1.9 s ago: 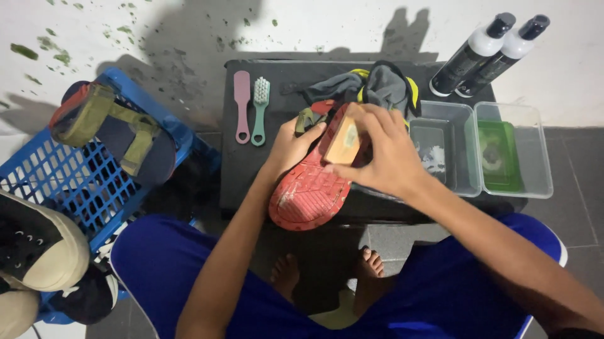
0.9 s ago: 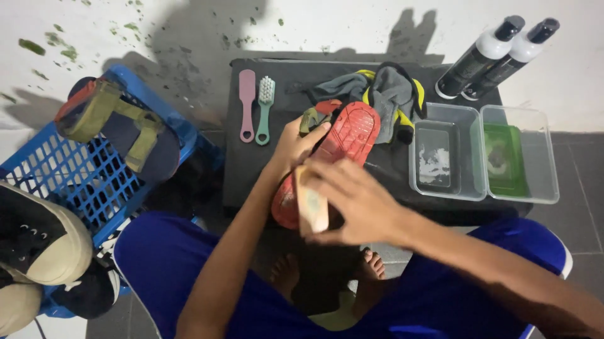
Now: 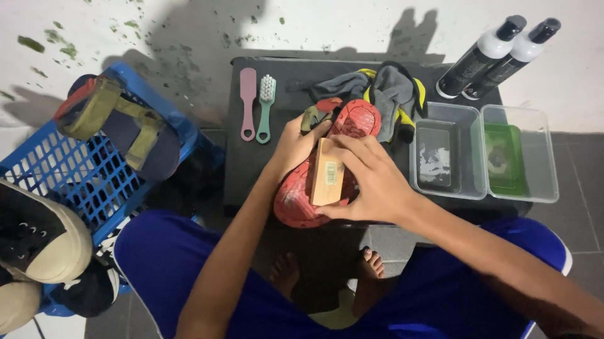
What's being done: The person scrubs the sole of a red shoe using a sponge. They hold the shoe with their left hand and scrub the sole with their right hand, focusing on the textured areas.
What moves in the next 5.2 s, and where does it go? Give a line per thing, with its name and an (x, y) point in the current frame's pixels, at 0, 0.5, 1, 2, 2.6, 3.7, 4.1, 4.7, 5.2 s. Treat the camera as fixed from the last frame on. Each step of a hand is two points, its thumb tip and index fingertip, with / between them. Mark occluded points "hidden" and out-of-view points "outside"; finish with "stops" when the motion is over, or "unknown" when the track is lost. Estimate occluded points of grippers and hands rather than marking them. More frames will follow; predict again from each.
red-soled sandal: (315, 169) (324, 170) (325, 171) (325, 172) (320, 175) (327, 170) stops
wooden scrub brush: (328, 172) (354, 139) (359, 130) (363, 127) (342, 157) (356, 132) (353, 140) (363, 119) (362, 119)
right hand: (316, 208)/(326, 151) (337, 175)/(355, 121) (342, 162)/(362, 110) (348, 160)/(366, 108) (335, 197)/(336, 137) (347, 170)/(356, 113) (342, 180)/(345, 120) (351, 159)/(364, 101) (348, 158)/(363, 101)

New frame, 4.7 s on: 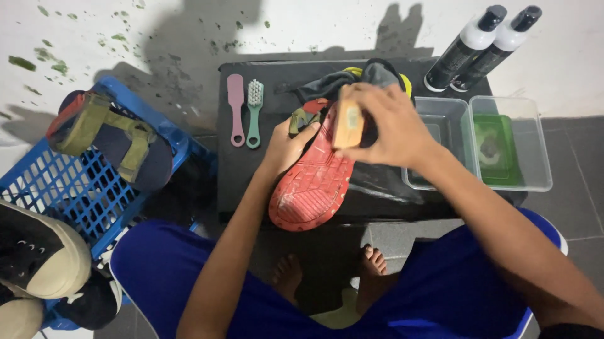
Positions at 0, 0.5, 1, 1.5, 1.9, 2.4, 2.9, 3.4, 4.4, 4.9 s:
wooden scrub brush: (348, 119) (347, 118) (356, 114) (356, 113) (350, 120) (353, 121) (352, 122) (353, 127) (348, 144) (346, 148)
right hand: (338, 158)/(348, 101) (336, 158)/(347, 101) (340, 146)/(360, 94) (343, 147)/(360, 94) (335, 156)/(349, 99) (339, 158)/(350, 103) (341, 160)/(350, 107) (343, 163)/(352, 109) (336, 181)/(344, 119) (334, 180)/(342, 119)

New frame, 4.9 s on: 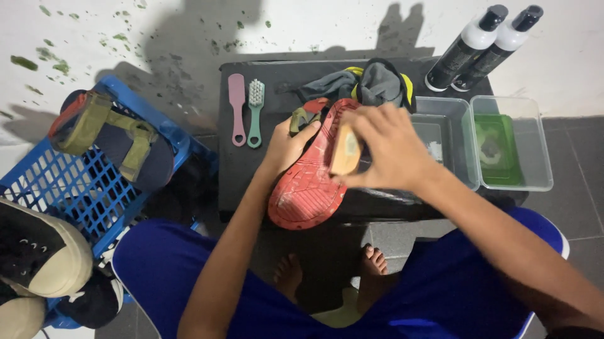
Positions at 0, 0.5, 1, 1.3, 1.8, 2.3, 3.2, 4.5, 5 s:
wooden scrub brush: (345, 148) (348, 137) (349, 130) (336, 152) (333, 148) (335, 138) (328, 148) (344, 139) (346, 144)
right hand: (334, 180)/(342, 118) (335, 169)/(348, 114) (333, 160)/(351, 107) (321, 189)/(332, 130) (319, 184)/(328, 124) (324, 174)/(329, 115) (318, 183)/(320, 125) (336, 171)/(345, 115) (335, 179)/(344, 118)

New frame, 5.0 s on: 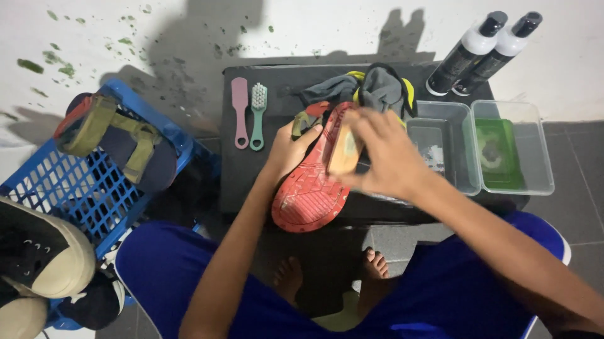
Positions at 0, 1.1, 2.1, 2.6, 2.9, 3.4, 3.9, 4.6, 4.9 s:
wooden scrub brush: (344, 146) (339, 180) (339, 179) (339, 167) (349, 133) (350, 124) (358, 124) (333, 159) (322, 168)
right hand: (334, 181)/(342, 120) (335, 219)/(327, 153) (333, 219)/(329, 151) (338, 206)/(335, 146) (340, 173)/(347, 112) (339, 154)/(357, 106) (344, 151)/(362, 100) (318, 192)/(333, 135) (312, 202)/(314, 147)

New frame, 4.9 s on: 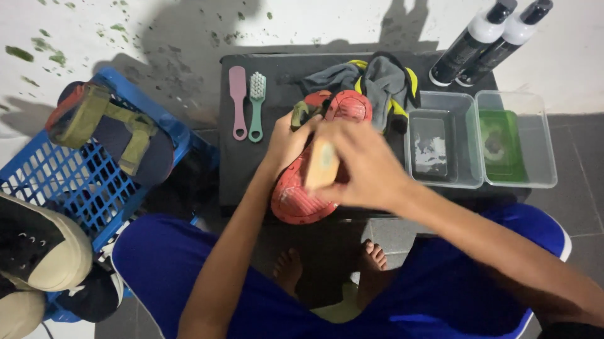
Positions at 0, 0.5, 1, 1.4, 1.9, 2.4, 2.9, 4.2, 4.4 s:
red-soled sandal: (313, 164) (323, 153) (327, 153) (329, 154) (327, 152) (324, 154) (324, 155) (325, 159) (321, 159)
wooden scrub brush: (323, 160) (303, 201) (307, 211) (308, 219) (316, 212) (335, 187) (342, 184) (370, 131) (346, 175)
right hand: (313, 195)/(315, 138) (299, 233)/(291, 177) (301, 242)/(295, 188) (300, 251)/(294, 200) (306, 246)/(297, 190) (324, 227)/(327, 166) (333, 224)/(334, 163) (356, 164)/(373, 105) (341, 208)/(340, 142)

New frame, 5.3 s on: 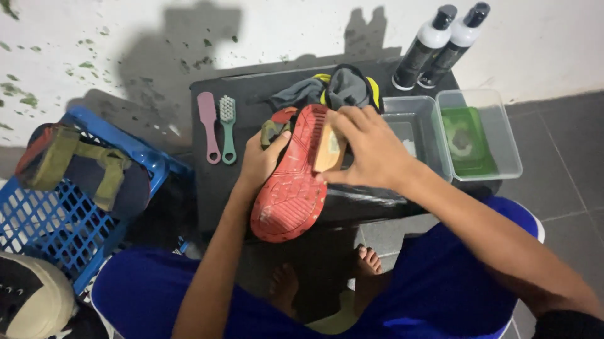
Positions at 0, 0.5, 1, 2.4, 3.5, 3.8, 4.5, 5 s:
wooden scrub brush: (329, 145) (325, 147) (330, 137) (312, 133) (320, 132) (298, 150) (307, 157) (310, 150)
right hand: (319, 182)/(325, 117) (316, 185)/(318, 120) (320, 170)/(329, 113) (303, 169)/(308, 116) (317, 155)/(313, 125) (306, 173)/(308, 152) (322, 193)/(299, 143) (313, 185)/(306, 137)

